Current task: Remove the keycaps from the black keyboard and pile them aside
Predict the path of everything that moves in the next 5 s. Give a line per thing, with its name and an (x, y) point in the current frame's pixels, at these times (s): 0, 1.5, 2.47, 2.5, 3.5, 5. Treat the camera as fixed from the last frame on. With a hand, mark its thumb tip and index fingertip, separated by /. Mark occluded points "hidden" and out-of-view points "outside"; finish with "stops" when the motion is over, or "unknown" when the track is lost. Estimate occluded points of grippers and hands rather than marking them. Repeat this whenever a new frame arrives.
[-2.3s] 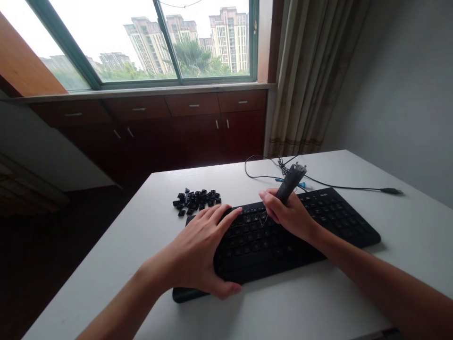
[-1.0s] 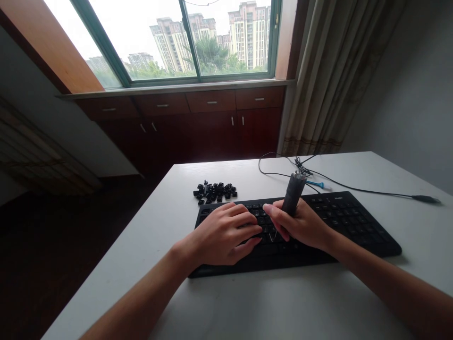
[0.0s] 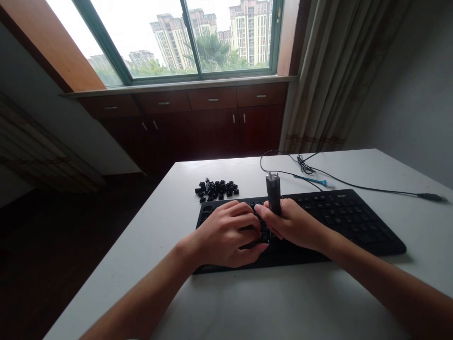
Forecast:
black wire keycap puller: (274, 198) (291, 201) (310, 192) (310, 192) (266, 199) (289, 194)
left hand: (264, 246)/(260, 242) (271, 240)/(277, 208) (227, 191)/(229, 192) (226, 192)/(228, 192) (258, 235)/(260, 226) (270, 234)/(274, 205)
right hand: (257, 209)/(273, 229) (265, 200)/(272, 222) (279, 193)/(288, 217) (278, 193)/(287, 218) (252, 206)/(264, 219) (262, 196)/(271, 219)

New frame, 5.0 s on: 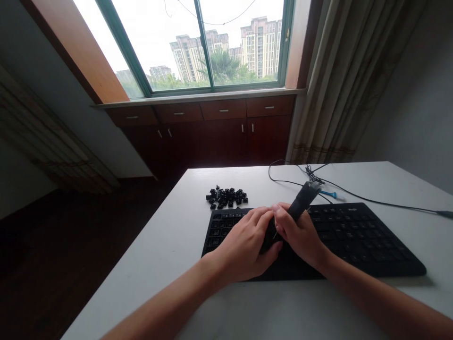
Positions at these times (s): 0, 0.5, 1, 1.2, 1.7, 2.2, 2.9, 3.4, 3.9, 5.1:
black wire keycap puller: (299, 205) (313, 202) (305, 200) (295, 201) (288, 200) (284, 205) (276, 205) (283, 196) (305, 195) (304, 203)
left hand: (280, 244)/(284, 214) (262, 235)/(255, 236) (238, 200)/(239, 199) (253, 214)/(255, 212) (267, 234)/(266, 228) (266, 234)/(263, 229) (271, 238)/(266, 215) (277, 231)/(276, 203) (262, 238)/(258, 229) (256, 213)/(261, 199)
right hand: (273, 206)/(282, 228) (282, 199)/(289, 225) (275, 201)/(284, 223) (271, 204)/(281, 225) (268, 206)/(279, 225) (264, 207)/(275, 221) (255, 209)/(264, 221) (264, 195)/(274, 212) (278, 190)/(282, 208) (276, 191)/(265, 199)

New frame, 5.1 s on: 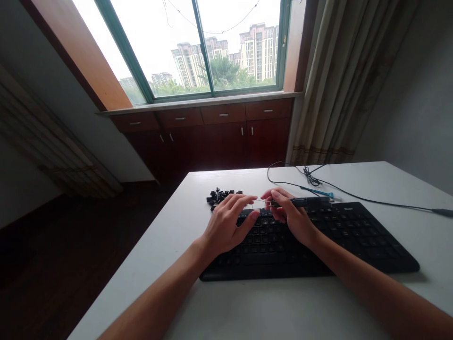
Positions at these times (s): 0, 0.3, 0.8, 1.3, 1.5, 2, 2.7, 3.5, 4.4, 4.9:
black wire keycap puller: (300, 202) (298, 204) (291, 206) (287, 202) (287, 201) (286, 202) (287, 200) (284, 201) (309, 194) (312, 190)
left hand: (254, 212)/(259, 199) (256, 217)/(256, 193) (255, 215)/(261, 201) (262, 216)/(256, 199) (262, 216)/(257, 213) (262, 223)/(276, 210) (261, 221)/(272, 212) (261, 221)/(274, 213) (266, 286)/(270, 208) (265, 289)/(269, 209)
right hand: (273, 190)/(263, 199) (281, 188)/(260, 200) (279, 192)/(256, 199) (286, 185)/(257, 188) (287, 185)/(258, 186) (287, 185)/(260, 182) (288, 183)/(260, 185) (285, 184)/(259, 186) (283, 184)/(279, 198) (282, 182)/(279, 202)

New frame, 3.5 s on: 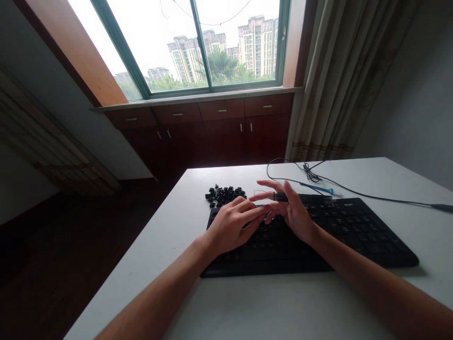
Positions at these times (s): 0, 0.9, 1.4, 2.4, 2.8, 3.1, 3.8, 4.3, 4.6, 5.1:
black wire keycap puller: (285, 197) (310, 190) (313, 186) (285, 191) (282, 194) (277, 195) (272, 200) (259, 190) (259, 201) (279, 196)
left hand: (261, 218)/(274, 210) (267, 283)/(270, 204) (266, 286)/(269, 205) (265, 225)/(268, 224) (264, 224)/(267, 226) (263, 223)/(267, 226) (254, 219)/(256, 194) (265, 235)/(253, 186) (266, 235)/(265, 195) (268, 242)/(271, 198)
right hand: (285, 180)/(259, 182) (283, 180)/(279, 195) (282, 178)/(279, 199) (265, 194)/(273, 218) (264, 197)/(275, 218) (262, 196)/(273, 212) (255, 201)/(262, 212) (246, 189)/(251, 204) (245, 195)/(254, 211) (259, 191)/(268, 214)

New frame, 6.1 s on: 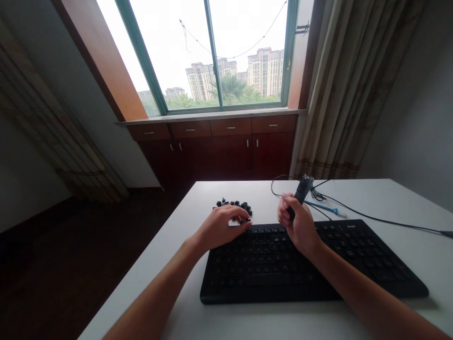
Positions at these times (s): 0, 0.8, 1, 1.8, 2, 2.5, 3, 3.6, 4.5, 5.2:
black wire keycap puller: (299, 195) (295, 195) (291, 196) (291, 200) (292, 198) (293, 194) (293, 202) (291, 202) (289, 203) (301, 201)
left hand: (249, 223)/(249, 220) (241, 211)/(245, 210) (249, 217)/(254, 215) (265, 236)/(271, 233) (268, 235)/(273, 233) (274, 226)/(280, 226) (270, 236)/(275, 242) (265, 229)/(272, 237) (272, 241)/(275, 203) (300, 257)/(285, 208)
right hand: (280, 195)/(288, 209) (277, 194)/(280, 205) (277, 194)/(277, 200) (278, 194)/(284, 213) (279, 190)/(285, 214) (281, 190)/(288, 210) (278, 195)/(285, 217) (275, 200)/(281, 219) (273, 201)/(281, 223) (283, 195)/(292, 222)

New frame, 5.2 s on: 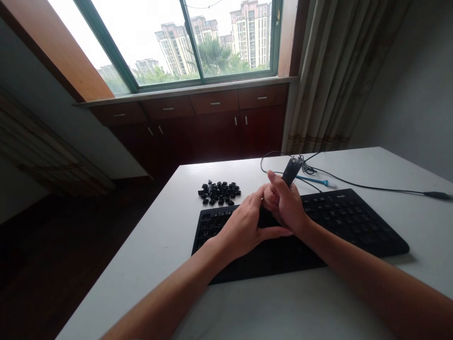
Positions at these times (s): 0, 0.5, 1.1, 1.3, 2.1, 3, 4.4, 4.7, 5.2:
black wire keycap puller: (289, 176) (285, 175) (270, 178) (255, 182) (281, 185) (300, 173) (275, 187) (276, 188) (284, 187)
left hand: (288, 233)/(273, 185) (273, 225)/(271, 215) (268, 222)/(259, 212) (270, 225)/(258, 193) (285, 237)/(270, 195) (246, 202)/(248, 197) (258, 227)/(264, 229) (255, 228)/(258, 212) (278, 238)/(271, 188)
right hand: (269, 171)/(280, 199) (266, 171)/(278, 195) (252, 180)/(263, 199) (240, 190)/(252, 202) (259, 185)/(272, 206) (276, 172)/(291, 190) (254, 187)/(266, 206) (254, 192)/(270, 210) (261, 187)/(277, 207)

